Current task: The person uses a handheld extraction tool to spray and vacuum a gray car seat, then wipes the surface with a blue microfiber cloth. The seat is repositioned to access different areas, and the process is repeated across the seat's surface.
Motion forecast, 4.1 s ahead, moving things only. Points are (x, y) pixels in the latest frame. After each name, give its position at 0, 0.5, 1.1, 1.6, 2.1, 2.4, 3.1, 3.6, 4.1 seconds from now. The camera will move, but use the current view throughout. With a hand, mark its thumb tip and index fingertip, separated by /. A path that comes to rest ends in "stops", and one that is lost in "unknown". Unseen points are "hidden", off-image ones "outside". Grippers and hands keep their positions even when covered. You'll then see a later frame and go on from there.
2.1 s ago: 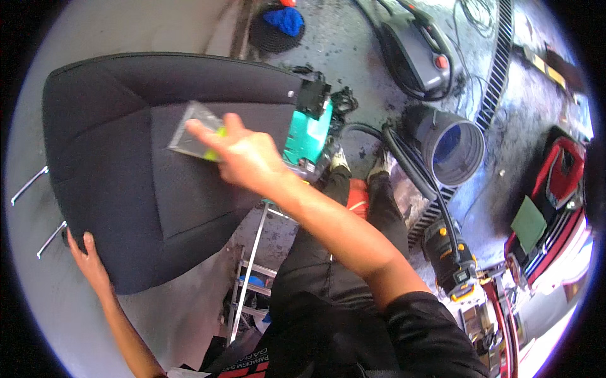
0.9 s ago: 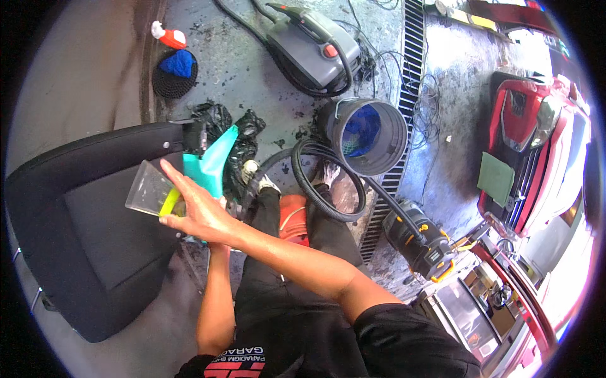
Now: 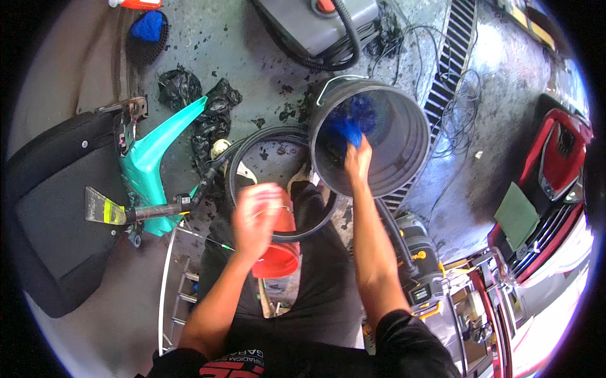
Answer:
blue microfiber cloth: (352, 123) (387, 184) (407, 171) (407, 171) (407, 174) (246, 201) (44, 294) (82, 291) (76, 284)
left hand: (271, 204)/(266, 190) (370, 129)/(389, 146) (418, 167)/(402, 158) (424, 175)/(411, 163) (414, 167)/(398, 163) (276, 267)/(250, 204) (51, 299)/(49, 283) (50, 301)/(46, 284) (82, 300)/(81, 287)
right hand: (348, 138)/(352, 129) (423, 202)/(406, 174) (419, 181)/(419, 161) (433, 163)/(419, 160) (427, 165)/(405, 152) (296, 202)/(278, 142) (52, 289)/(42, 291) (91, 293)/(81, 287) (84, 281)/(74, 279)

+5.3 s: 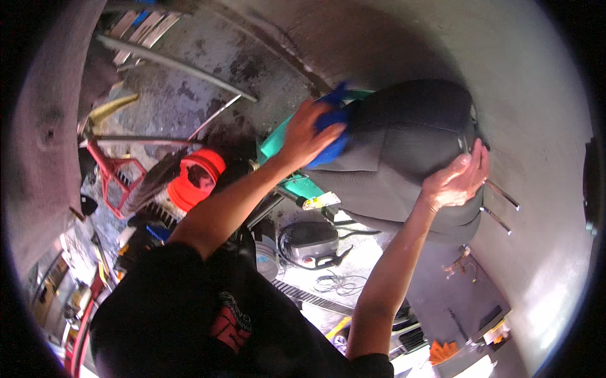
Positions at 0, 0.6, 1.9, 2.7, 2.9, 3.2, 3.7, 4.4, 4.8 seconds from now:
blue microfiber cloth: (330, 125) (341, 172) (432, 153) (460, 177) (419, 190) (388, 198) (394, 200) (354, 197) (344, 177)
left hand: (342, 130)/(332, 114) (335, 184)/(335, 177) (458, 128)/(467, 120) (462, 123)/(468, 106) (461, 117)/(465, 97) (464, 109)/(465, 90) (468, 96)/(467, 79) (473, 92)/(473, 72) (478, 91)/(477, 67)
right hand: (466, 157)/(478, 139) (463, 146)/(476, 137) (413, 137)/(418, 153) (429, 169)/(441, 185) (419, 172)/(434, 182) (389, 189)/(394, 193) (398, 183)/(398, 194) (381, 178)/(375, 181) (362, 162)/(356, 169)

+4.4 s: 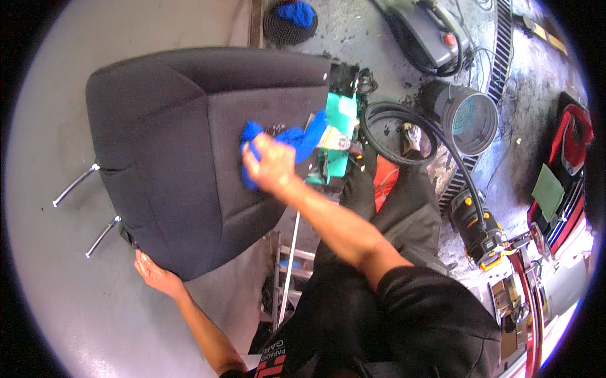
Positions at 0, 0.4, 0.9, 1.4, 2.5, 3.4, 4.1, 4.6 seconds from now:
extraction wand with clear nozzle and yellow band: (345, 144) (345, 144) (345, 144) (345, 144) (338, 141) (313, 193) (300, 198) (290, 201)
blue microfiber cloth: (279, 146) (270, 172) (460, 120) (460, 116) (464, 128) (139, 150) (161, 128) (147, 66)
left hand: (144, 256)/(138, 248) (141, 259)/(136, 251) (128, 261)/(123, 253) (129, 270)/(121, 271) (342, 133)/(349, 136) (322, 189)/(322, 181) (286, 197)/(293, 179) (297, 201)/(304, 175)
right hand: (232, 163)/(242, 157) (241, 184)/(253, 176) (472, 114)/(468, 110) (436, 119)/(446, 111) (465, 123)/(466, 118) (167, 181)/(151, 122) (155, 176)/(129, 143) (105, 121)/(102, 97)

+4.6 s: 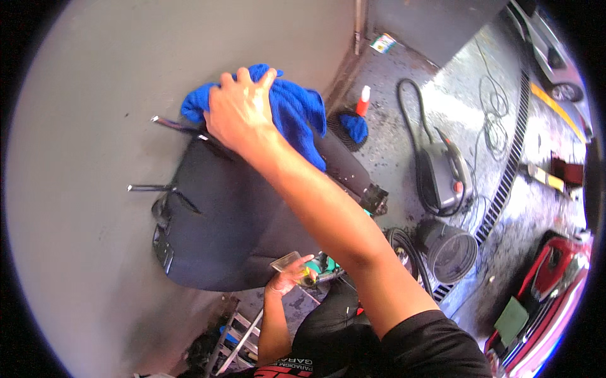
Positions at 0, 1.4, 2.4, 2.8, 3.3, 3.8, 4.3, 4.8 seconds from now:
extraction wand with clear nozzle and yellow band: (301, 271) (297, 273) (301, 279) (285, 290) (275, 298) (287, 293) (358, 315) (218, 294)
blue microfiber cloth: (275, 109) (255, 167) (335, 228) (325, 244) (314, 235) (367, 251) (447, 252) (447, 252)
left hand: (302, 275)/(313, 258) (288, 275)/(292, 265) (288, 289)/(296, 284) (271, 302)/(279, 298) (261, 309)/(267, 302) (261, 284)/(280, 286) (334, 299)/(355, 292) (242, 294)/(224, 293)
right hand: (215, 116)/(224, 95) (240, 189)/(244, 156) (325, 228)/(329, 234) (330, 231)/(328, 238) (311, 237)/(324, 238) (387, 250)/(381, 251) (393, 302)/(392, 272) (283, 308)/(286, 293)

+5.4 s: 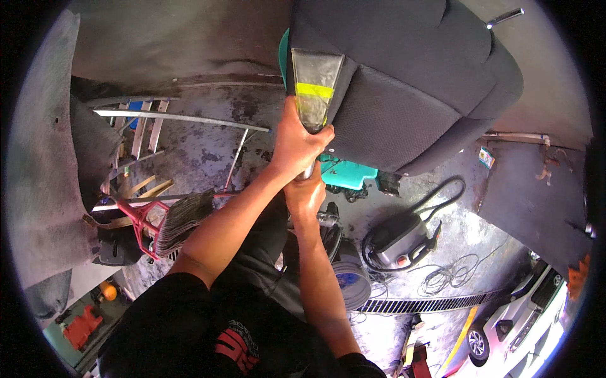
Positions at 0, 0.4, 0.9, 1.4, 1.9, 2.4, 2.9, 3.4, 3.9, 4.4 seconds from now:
extraction wand with clear nozzle and yellow band: (313, 104) (312, 134) (314, 153) (327, 182) (263, 3) outside (279, 58) (284, 133) (269, 63) (431, 59)
left hand: (330, 128)/(313, 109) (327, 153)/(312, 135) (327, 170)/(313, 154) (316, 212)/(309, 169) (253, 24)/outside (295, 14)/outside (276, 76)/(294, 31) (282, 150)/(294, 108) (269, 88)/(272, 11) outside
right hand: (283, 168)/(305, 166) (291, 187)/(307, 185) (295, 202)/(307, 200) (277, 232)/(279, 209) (284, 64)/(293, 43) outside outside outside (349, 9)/outside (351, 126)/(378, 123)

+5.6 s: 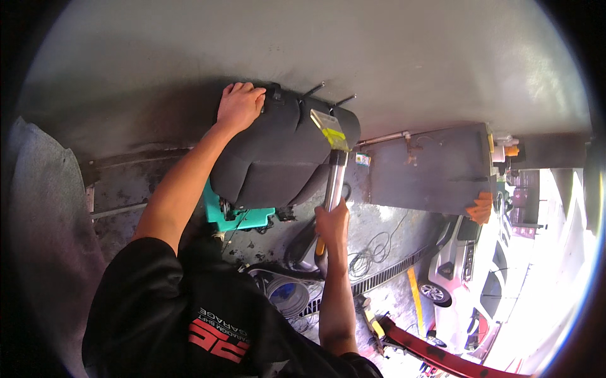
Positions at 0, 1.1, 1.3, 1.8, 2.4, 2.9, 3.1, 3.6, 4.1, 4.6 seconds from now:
extraction wand with clear nozzle and yellow band: (337, 147) (320, 167) (318, 181) (352, 156) (353, 124) (348, 155) (344, 165) (326, 174) (332, 191) (355, 155)
left hand: (262, 97)/(263, 89) (259, 93)/(256, 92) (257, 91)/(253, 91) (255, 93)/(253, 87) (254, 93)/(252, 88) (252, 93)/(250, 87) stops
right hand: (321, 208)/(328, 207) (313, 216)/(320, 213) (316, 232)/(323, 228) (345, 205)/(351, 203) (350, 163)/(354, 164) (342, 203)/(350, 201) (337, 209)/(346, 206) (315, 211)/(325, 211) (322, 230)/(331, 226) (342, 196)/(347, 194)

